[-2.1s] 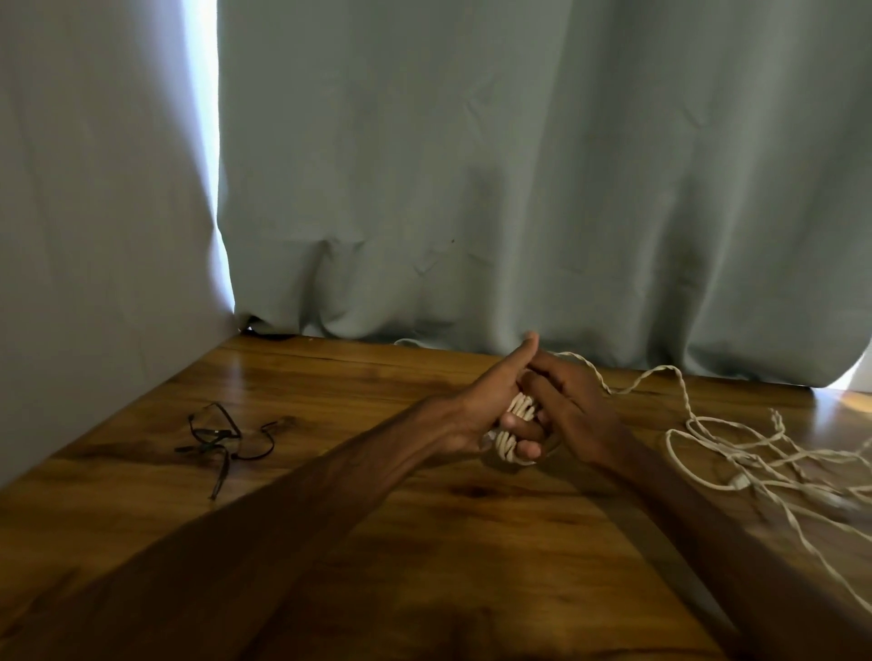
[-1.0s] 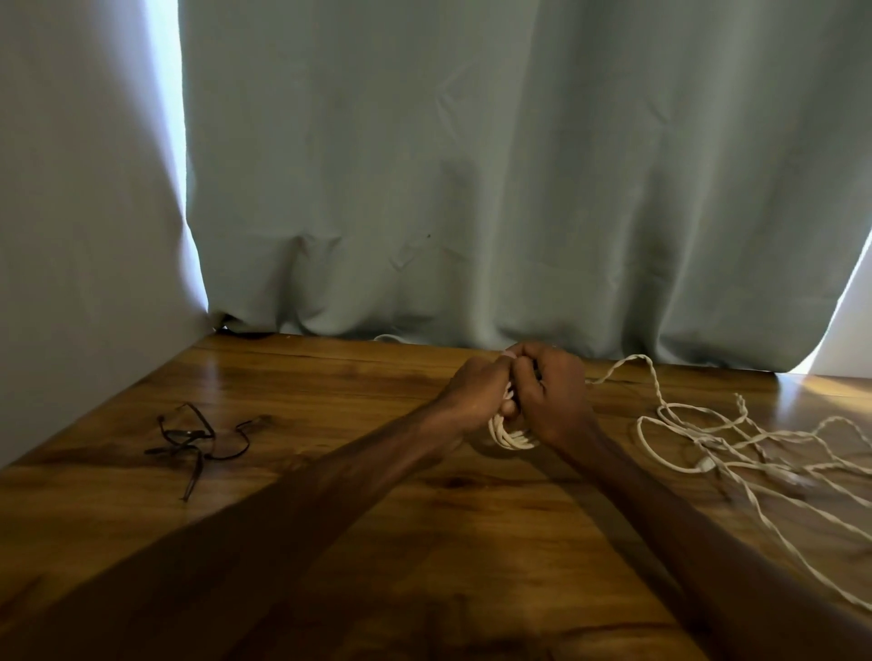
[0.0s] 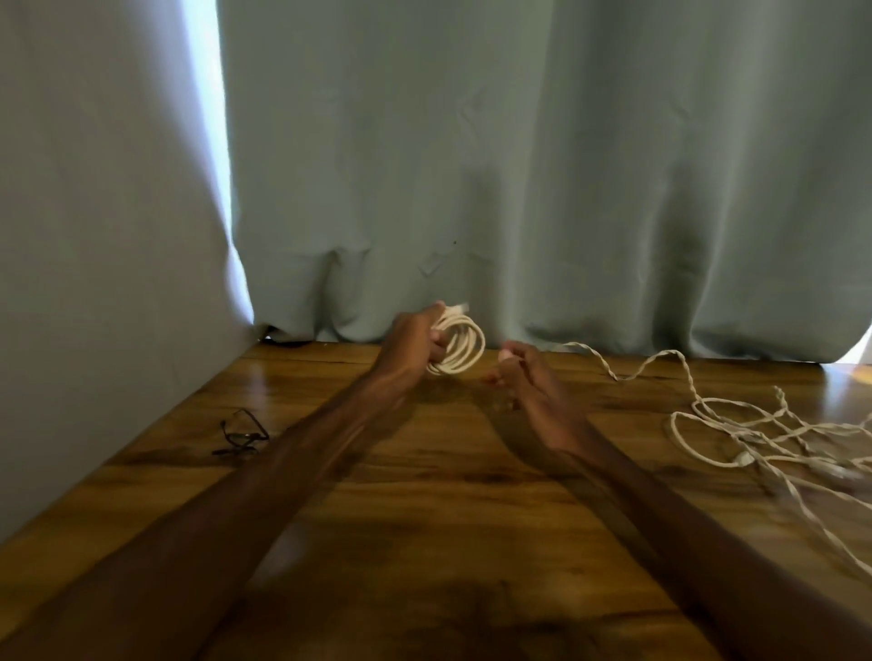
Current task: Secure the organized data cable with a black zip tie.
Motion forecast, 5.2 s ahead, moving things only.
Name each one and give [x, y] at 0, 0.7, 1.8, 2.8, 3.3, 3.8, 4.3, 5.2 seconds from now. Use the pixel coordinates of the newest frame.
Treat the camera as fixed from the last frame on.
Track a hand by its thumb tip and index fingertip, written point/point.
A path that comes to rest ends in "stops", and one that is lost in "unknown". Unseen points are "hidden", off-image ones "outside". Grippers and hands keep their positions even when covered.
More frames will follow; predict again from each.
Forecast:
coiled white data cable: [458, 341] [287, 330] [329, 370] [408, 362] [412, 367] [428, 358] [415, 358] [407, 383]
black zip tie: [289, 445] [281, 447] [359, 429] [417, 353] [401, 391] [407, 343] [392, 342] [398, 348]
left hand: [441, 311]/[446, 333] [266, 304]/[257, 317] [317, 336]/[309, 355] [385, 319]/[404, 351] [390, 332]/[399, 355] [411, 337]/[420, 352] [398, 329]/[414, 353] [406, 344]/[426, 357]
right hand: [500, 353]/[489, 347] [291, 431]/[275, 430] [375, 433]/[376, 435] [411, 368]/[411, 382] [407, 395]/[405, 410] [414, 377]/[405, 388] [405, 384]/[396, 389] [413, 389]/[406, 377]

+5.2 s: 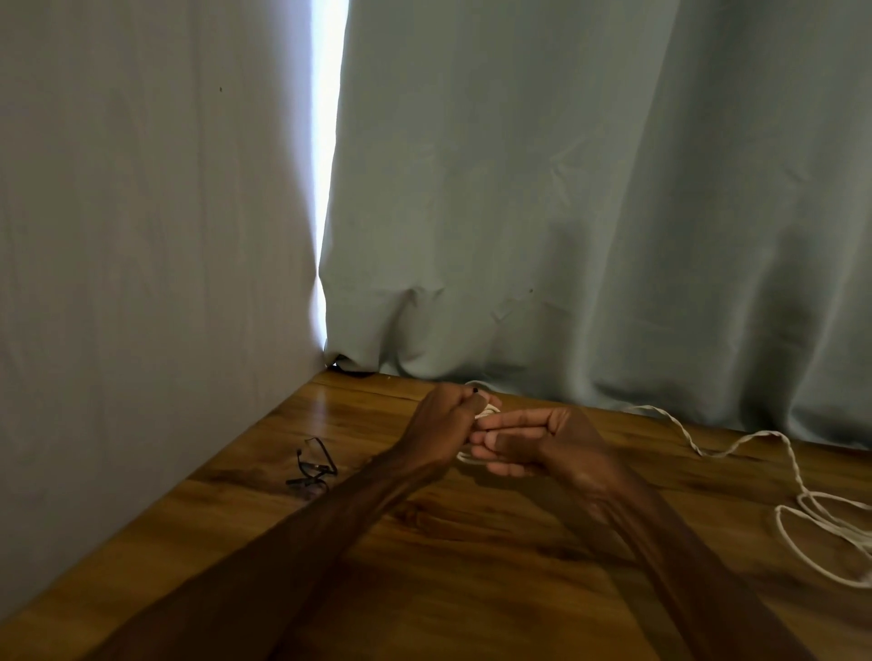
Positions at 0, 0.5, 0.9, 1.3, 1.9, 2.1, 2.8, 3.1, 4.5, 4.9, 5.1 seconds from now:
coiled white data cable: [480, 433] [475, 445] [487, 451] [490, 429] [507, 447] [506, 441] [496, 454] [498, 459] [509, 463] stops
black zip tie: [477, 398] [482, 411] [494, 417] [499, 418] [507, 442] [509, 441] [509, 431] [503, 420] [506, 417] [514, 425] [515, 427]
left hand: [482, 393]/[500, 408] [488, 399]/[498, 426] [500, 405]/[501, 430] [500, 407]/[496, 430] [502, 426]/[489, 441] [504, 421]/[499, 428] [507, 413]/[503, 415] [505, 408]/[502, 414] [503, 410]/[502, 414] [511, 416]/[508, 419] [511, 416]/[509, 420]
right hand: [491, 444]/[483, 429] [491, 443]/[487, 431] [502, 415]/[498, 404] [507, 418]/[506, 409] [511, 431]/[507, 432] [514, 430]/[509, 429] [519, 417]/[522, 413] [514, 412]/[517, 414] [515, 417]/[514, 409] [522, 427]/[521, 418] [526, 428]/[524, 421]

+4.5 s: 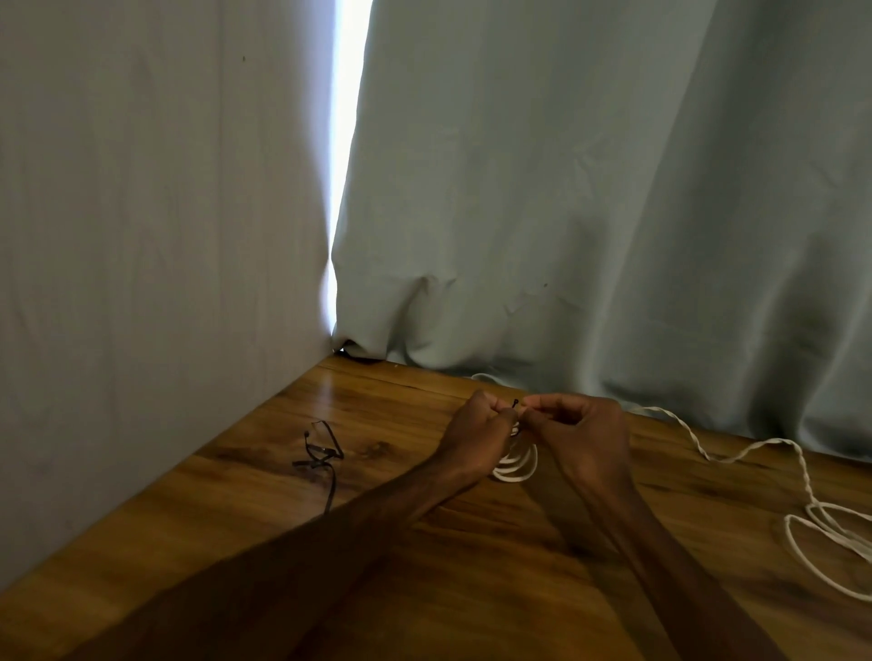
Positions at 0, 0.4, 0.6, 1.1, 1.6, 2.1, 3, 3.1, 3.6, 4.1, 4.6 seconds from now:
black zip tie: [516, 410] [524, 419] [526, 421] [527, 422] [529, 422] [530, 426] [534, 430] [535, 431] [537, 424] [541, 419] [536, 426]
left hand: [513, 403]/[512, 407] [522, 409]/[518, 413] [522, 409]/[519, 414] [521, 411]/[519, 414] [525, 407]/[523, 410] [522, 408]/[523, 411] [538, 448]/[531, 418] [537, 447]/[531, 417] [534, 437]/[526, 417] [542, 434]/[533, 418] [536, 436]/[530, 446]
right hand: [527, 411]/[526, 403] [534, 421]/[532, 412] [537, 422]/[536, 415] [535, 422]/[533, 416] [537, 421]/[537, 416] [539, 423]/[538, 414] [544, 424]/[536, 418] [544, 430]/[536, 420] [551, 411]/[542, 410] [555, 402]/[548, 403] [546, 405]/[535, 406]

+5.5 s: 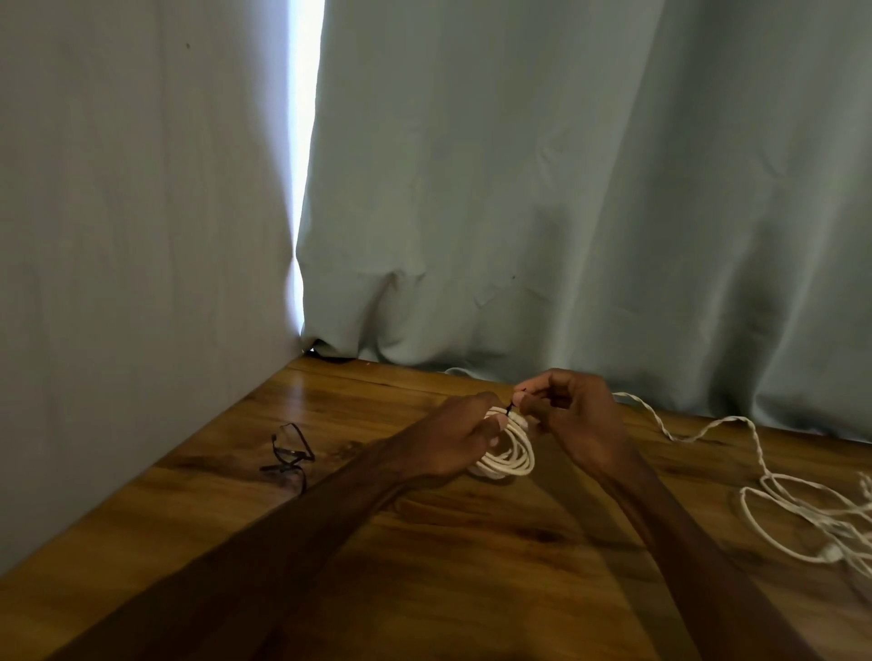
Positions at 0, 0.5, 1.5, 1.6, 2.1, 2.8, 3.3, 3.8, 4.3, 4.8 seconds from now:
coiled white data cable: [507, 444] [498, 449] [500, 448] [498, 448] [491, 437] [501, 444] [501, 446] stops
left hand: [506, 415]/[504, 427] [500, 419]/[491, 431] [510, 409]/[501, 425] [508, 408]/[500, 423] [495, 401]/[490, 413] [507, 406]/[506, 410] [507, 407]/[509, 409] [508, 409]/[514, 412] stops

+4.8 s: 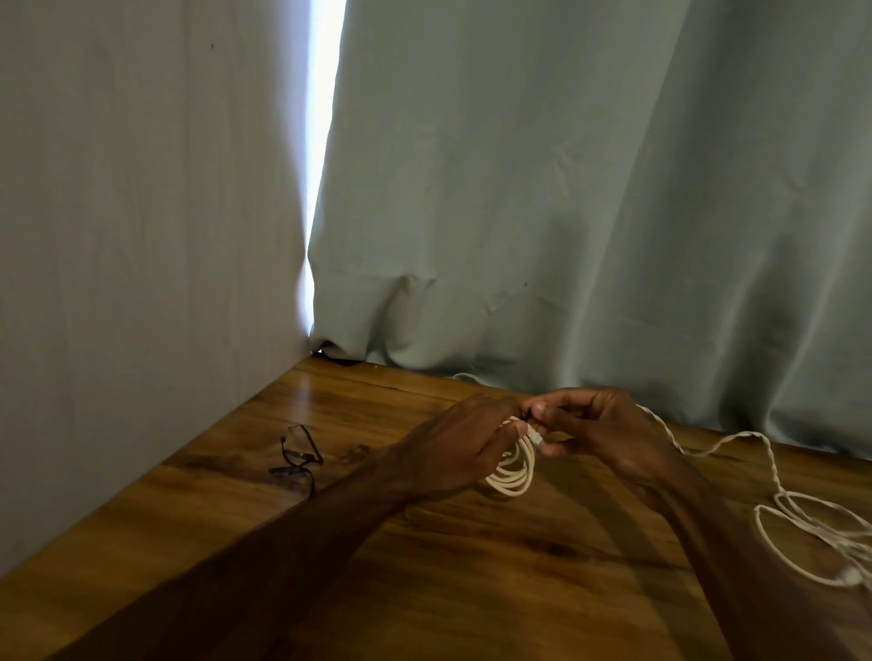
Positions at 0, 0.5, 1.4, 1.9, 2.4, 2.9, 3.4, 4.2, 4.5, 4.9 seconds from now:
coiled white data cable: [514, 461] [514, 461] [514, 464] [513, 464] [515, 467] [515, 469] [513, 470] [512, 465] [510, 469] [509, 438]
black zip tie: [525, 417] [524, 418] [523, 421] [523, 419] [527, 423] [528, 425] [527, 428] [521, 422] [520, 428] [511, 399]
left hand: [523, 423]/[524, 422] [522, 421]/[523, 426] [523, 426]/[519, 433] [522, 424]/[518, 431] [526, 428]/[519, 436] [525, 432]/[519, 440] [525, 434]/[517, 441] [520, 429]/[518, 434] [521, 433]/[519, 438] [514, 403]/[521, 415]
right hand: [538, 413]/[527, 408] [537, 419]/[528, 411] [536, 421]/[527, 413] [538, 420]/[525, 410] [544, 423]/[532, 417] [543, 433]/[534, 422] [544, 435]/[531, 427] [539, 420]/[526, 417] [538, 428]/[529, 424] [528, 437]/[517, 431]

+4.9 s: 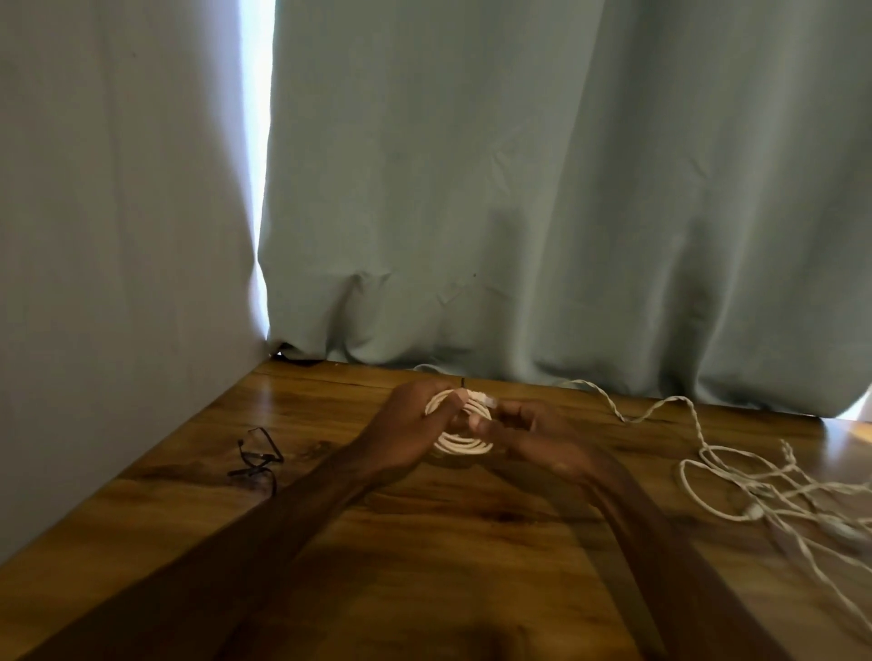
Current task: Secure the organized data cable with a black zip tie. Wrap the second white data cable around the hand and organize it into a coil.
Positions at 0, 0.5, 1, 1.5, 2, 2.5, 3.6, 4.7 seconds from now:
coiled white data cable: [459, 421] [699, 557] outside outside stops
black zip tie: [463, 386] [668, 506] outside stops
long twisted white cable: [763, 488] [763, 488] [763, 488] [763, 488] [750, 478] [692, 468] [567, 473] [584, 483]
left hand: [462, 389]/[470, 399] [603, 469]/[606, 495] [704, 586]/[704, 577] [699, 587]/[706, 576] [587, 513]/[597, 511] [573, 470]/[574, 463] [375, 364]/[387, 354] [569, 515]/[539, 547]
right hand: [475, 418]/[467, 415] [719, 535]/[727, 560] outside outside [775, 556]/[792, 532] [640, 406]/[652, 415] [587, 458]/[585, 464] [607, 461]/[611, 453]

